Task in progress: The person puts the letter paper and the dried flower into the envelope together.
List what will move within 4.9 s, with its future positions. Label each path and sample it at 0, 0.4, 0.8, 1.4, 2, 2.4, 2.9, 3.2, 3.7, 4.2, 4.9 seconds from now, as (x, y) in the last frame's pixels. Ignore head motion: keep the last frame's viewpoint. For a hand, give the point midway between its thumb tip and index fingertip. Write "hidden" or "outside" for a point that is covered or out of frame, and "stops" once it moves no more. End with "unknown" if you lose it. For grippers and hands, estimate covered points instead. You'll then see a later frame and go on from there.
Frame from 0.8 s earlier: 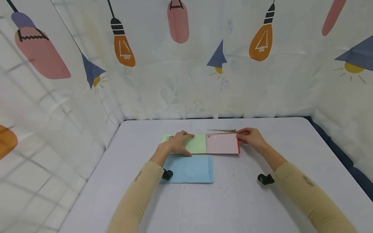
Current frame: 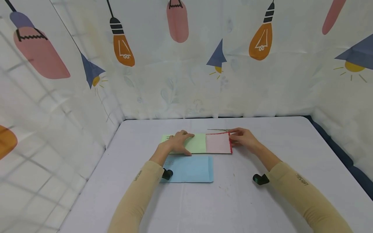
pink letter paper with red edging: (219, 144) (217, 144) (215, 143) (213, 144) (212, 144) (210, 144) (208, 144) (208, 144) (206, 144) (206, 144) hidden
right hand: (224, 135) (222, 135) (219, 135) (215, 135) (211, 136) (209, 136) (207, 137) (204, 138) (203, 139) (204, 141) (212, 141)

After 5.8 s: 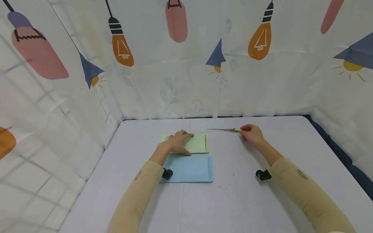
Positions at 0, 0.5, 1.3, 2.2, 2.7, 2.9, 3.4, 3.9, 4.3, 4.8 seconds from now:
dried flower sprig: (225, 129) (225, 130) (224, 130) (224, 133) (224, 138) (225, 139) (224, 141) (217, 141) (212, 142) (209, 143)
right hand: (236, 131) (235, 132) (234, 134) (236, 137) (236, 141) (237, 142) (236, 143) (227, 143) (217, 144) (210, 144)

